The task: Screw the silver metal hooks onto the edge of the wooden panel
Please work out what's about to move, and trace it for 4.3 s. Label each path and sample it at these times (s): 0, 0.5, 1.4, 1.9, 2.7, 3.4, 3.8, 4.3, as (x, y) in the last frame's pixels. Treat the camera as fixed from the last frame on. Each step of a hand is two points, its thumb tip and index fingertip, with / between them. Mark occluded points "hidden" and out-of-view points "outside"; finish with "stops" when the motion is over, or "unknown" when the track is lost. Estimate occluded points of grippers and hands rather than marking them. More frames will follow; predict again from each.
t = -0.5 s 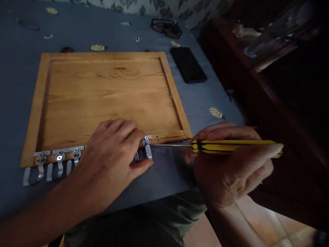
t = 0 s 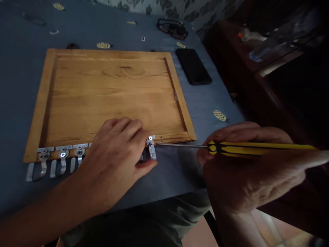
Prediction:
yellow and black screwdriver: (234, 149) (224, 149) (209, 150) (211, 151) (210, 150) (205, 149) (213, 155) (207, 144)

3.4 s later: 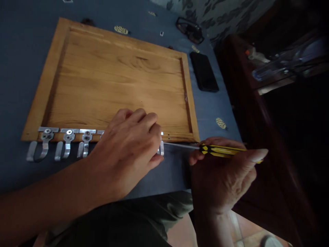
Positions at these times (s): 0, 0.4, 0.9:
yellow and black screwdriver: (216, 150) (225, 157) (218, 146)
right hand: (265, 141)/(213, 147) (273, 150)/(220, 151) (265, 138)/(217, 145)

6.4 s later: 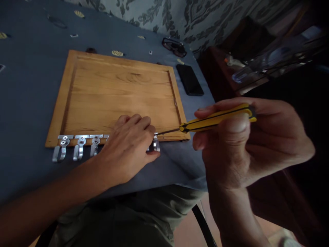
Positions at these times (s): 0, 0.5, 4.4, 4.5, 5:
yellow and black screwdriver: (207, 123) (201, 130) (194, 130) (192, 129) (186, 139)
right hand: (216, 116)/(211, 110) (198, 131)/(204, 122) (206, 128)/(209, 107) (207, 127)/(207, 105) (204, 132)/(204, 108)

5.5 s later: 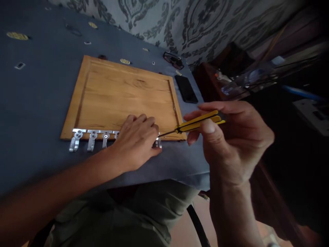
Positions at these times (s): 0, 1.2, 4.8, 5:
yellow and black screwdriver: (192, 125) hidden (199, 127) (198, 127)

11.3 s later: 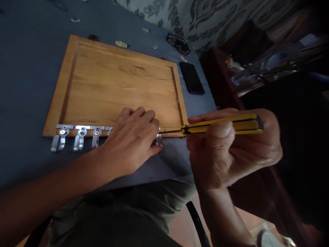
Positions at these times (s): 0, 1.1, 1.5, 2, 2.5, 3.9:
yellow and black screwdriver: (210, 128) (208, 118) (209, 116) (207, 118) hidden (209, 123)
right hand: (215, 119)/(202, 127) (215, 112)/(199, 113) (194, 119)/(197, 110) (177, 113)/(198, 127) unknown

